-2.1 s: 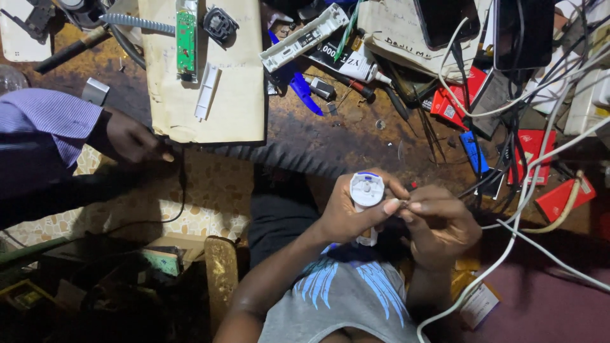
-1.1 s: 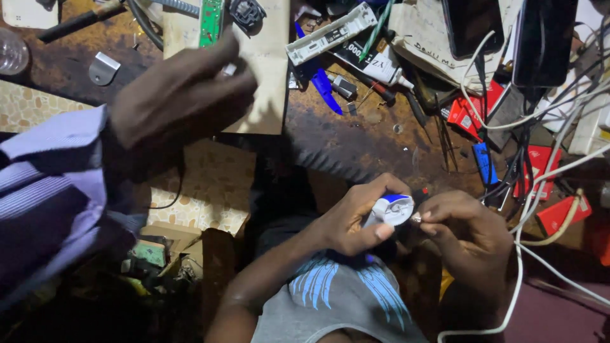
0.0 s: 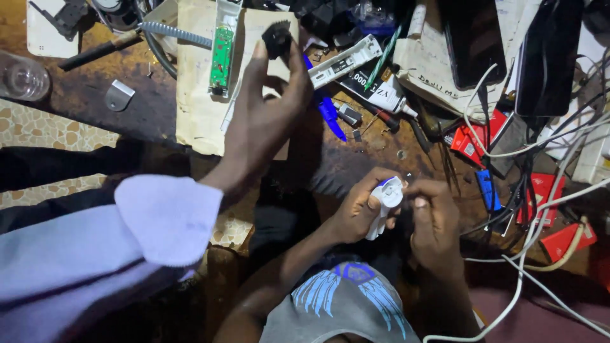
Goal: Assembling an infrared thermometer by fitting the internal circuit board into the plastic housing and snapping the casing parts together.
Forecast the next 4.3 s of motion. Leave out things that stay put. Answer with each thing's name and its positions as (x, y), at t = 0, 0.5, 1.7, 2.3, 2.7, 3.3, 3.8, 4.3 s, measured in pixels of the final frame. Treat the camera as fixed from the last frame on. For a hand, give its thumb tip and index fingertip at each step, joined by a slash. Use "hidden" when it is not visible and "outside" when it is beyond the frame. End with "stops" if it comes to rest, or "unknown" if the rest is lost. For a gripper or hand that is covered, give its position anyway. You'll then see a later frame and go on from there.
white and blue plastic device housing: (385, 202) (378, 203) (378, 207) (391, 203) (392, 201) (338, 210) (332, 215) (326, 218)
black screwdriver with orange cap: (446, 165) (446, 165) (446, 165) (446, 165) (446, 165) (446, 165) (429, 153) (414, 142)
left hand: (375, 203)/(404, 184) (376, 178)/(399, 179) (371, 195)/(395, 202) (383, 206)/(399, 196) (384, 206)/(402, 194) (322, 175)/(351, 178) (322, 178)/(346, 185) (316, 181)/(340, 189)
right hand: (425, 197)/(408, 187) (397, 198)/(390, 181) (407, 164)/(412, 150) (402, 212)/(401, 203) (401, 210)/(401, 202) (441, 182)/(447, 175) (446, 178)/(450, 155) (417, 159)/(424, 149)

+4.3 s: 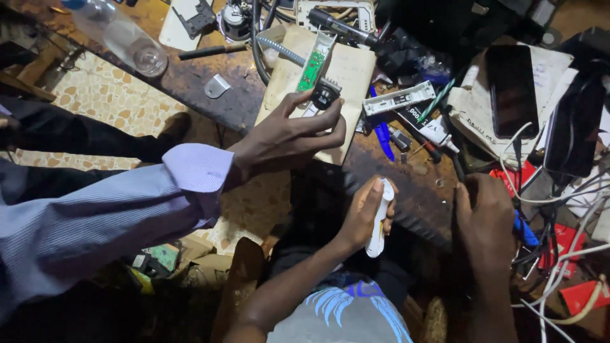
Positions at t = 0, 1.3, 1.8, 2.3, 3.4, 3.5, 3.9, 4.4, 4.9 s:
white and blue plastic device housing: (379, 216) (406, 242) (409, 244) (412, 247) (404, 246) (408, 244) (427, 237) (424, 234) (429, 231)
black screwdriver with orange cap: (459, 172) (462, 255) (462, 252) (451, 261) (474, 201) stops
left hand: (380, 181)/(395, 195) (410, 212)/(425, 222) (412, 213)/(427, 224) (417, 215)/(426, 225) (415, 219)/(420, 219) (422, 218)/(425, 221) (441, 207)/(440, 210) (416, 202)/(433, 212) (422, 211)/(434, 236)
right hand: (461, 187)/(468, 179) (444, 246)/(455, 244) (454, 245)/(459, 243) (444, 253)/(448, 252) (468, 227)/(474, 214) (457, 230)/(460, 221) (444, 220)/(443, 218) (449, 221)/(446, 217) (440, 230)/(450, 229)

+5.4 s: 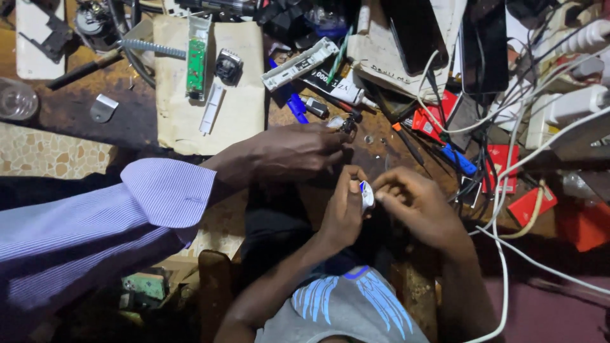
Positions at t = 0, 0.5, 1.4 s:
white and blue plastic device housing: (366, 198) (347, 208) (314, 244)
left hand: (352, 183)/(365, 181) (340, 167)/(359, 179) (292, 212)/(321, 210)
right hand: (377, 197)/(372, 187) (410, 171)/(414, 164) (418, 151)/(419, 143)

